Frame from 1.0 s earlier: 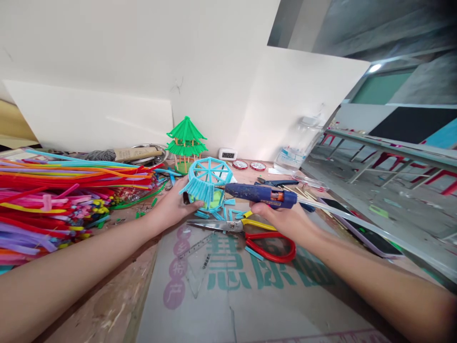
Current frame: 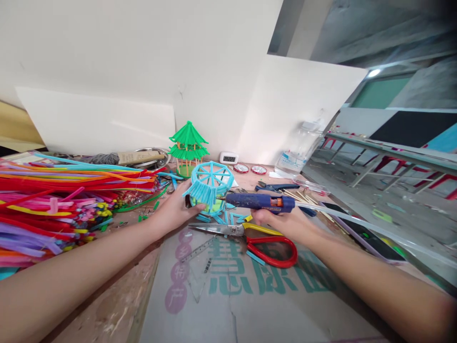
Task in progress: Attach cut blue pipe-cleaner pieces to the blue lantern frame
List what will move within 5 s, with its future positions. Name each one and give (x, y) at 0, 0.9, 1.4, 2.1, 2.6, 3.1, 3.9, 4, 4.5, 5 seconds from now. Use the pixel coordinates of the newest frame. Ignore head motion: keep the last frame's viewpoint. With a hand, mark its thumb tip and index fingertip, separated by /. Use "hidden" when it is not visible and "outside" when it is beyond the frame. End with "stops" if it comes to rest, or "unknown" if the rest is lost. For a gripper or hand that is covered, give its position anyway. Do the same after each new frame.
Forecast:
dark blue hot glue gun: (261, 202) (240, 165) (244, 171) (240, 168) (243, 169) stops
right hand: (251, 211)/(256, 217) (237, 172)/(241, 173) (250, 182)/(250, 176) (241, 176)/(243, 174) (246, 179)/(247, 174) (239, 202)/(236, 202) (226, 196)/(229, 196) (221, 193)/(224, 197) (227, 189)/(228, 193) (223, 192)/(224, 200)

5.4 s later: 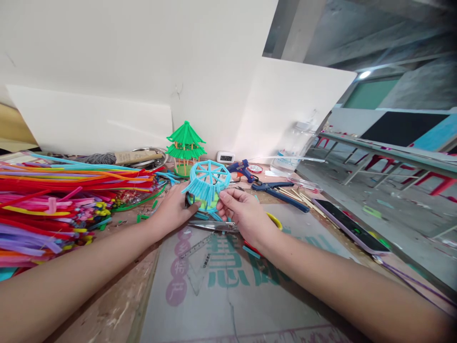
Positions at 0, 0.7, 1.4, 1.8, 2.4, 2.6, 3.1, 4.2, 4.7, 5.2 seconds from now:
right hand: (219, 192)/(220, 200) (214, 194)/(217, 204) (218, 193)/(218, 204) (213, 195)/(216, 205) (221, 197)/(221, 185) (212, 204)/(211, 181) (217, 198)/(210, 187) (230, 201)/(227, 198) (236, 194)/(233, 196) (229, 197)/(231, 189)

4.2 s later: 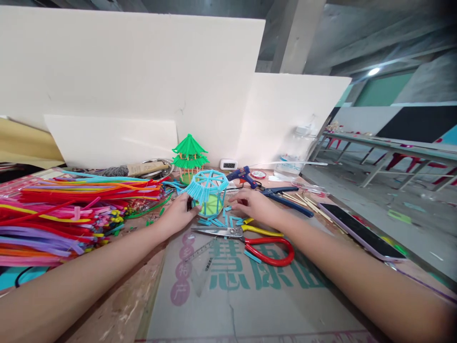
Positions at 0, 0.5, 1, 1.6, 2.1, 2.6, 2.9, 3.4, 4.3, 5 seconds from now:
right hand: (232, 207)/(229, 204) (238, 200)/(234, 202) (227, 203)/(230, 195) (223, 207)/(223, 202) (225, 204)/(223, 202) (223, 206)/(224, 200) (224, 203)/(222, 200) (232, 196)/(232, 198) (232, 207)/(225, 202) (238, 199)/(234, 201)

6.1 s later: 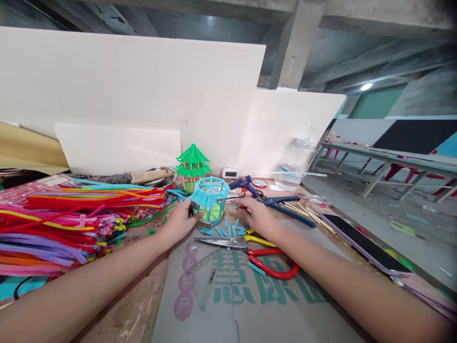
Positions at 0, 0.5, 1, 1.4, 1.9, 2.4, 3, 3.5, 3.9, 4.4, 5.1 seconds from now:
dark blue hot glue gun: (243, 183) (243, 183) (243, 183) (243, 183) (243, 183) (243, 183) (243, 183) (243, 183) (243, 183) (243, 183) (258, 169)
left hand: (203, 212)/(196, 214) (203, 212)/(196, 214) (203, 212)/(196, 213) (183, 203)/(184, 186) (216, 218)/(219, 210) (218, 220)/(218, 221) (220, 226)/(218, 227) (213, 229)/(211, 234) (198, 216)/(197, 223) (202, 214)/(194, 208) (200, 214)/(198, 217)
right hand: (240, 209)/(232, 204) (243, 200)/(240, 201) (241, 201)/(240, 202) (246, 190)/(242, 192) (230, 218)/(228, 221) (227, 227)/(221, 224) (230, 228)/(230, 230) (246, 205)/(253, 214) (257, 199)/(259, 204) (252, 194)/(255, 189) (251, 178)/(257, 190)

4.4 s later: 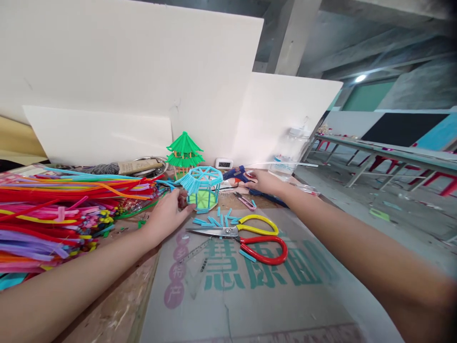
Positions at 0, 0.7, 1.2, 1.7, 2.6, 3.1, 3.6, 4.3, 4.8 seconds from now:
dark blue hot glue gun: (236, 173) (251, 159) (243, 181) (243, 183) stops
left hand: (194, 204)/(186, 198) (192, 204)/(190, 208) (192, 205)/(188, 210) stops
right hand: (245, 184)/(248, 179) (244, 168)/(250, 180) (236, 189)/(238, 199) (236, 191)/(249, 205) (234, 191)/(243, 198) (233, 193)/(239, 197) (231, 194)/(231, 194) (236, 195)/(236, 199) (235, 194)/(243, 202)

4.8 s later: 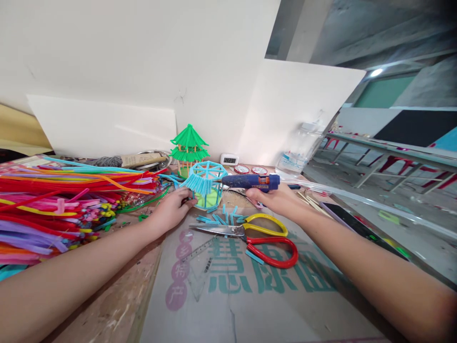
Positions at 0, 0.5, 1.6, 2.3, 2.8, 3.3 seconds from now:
right hand: (243, 191)/(252, 200) (239, 194)/(236, 192) (240, 191)/(237, 186) (242, 190)/(251, 204) (241, 191)/(244, 198) (240, 193)/(237, 193)

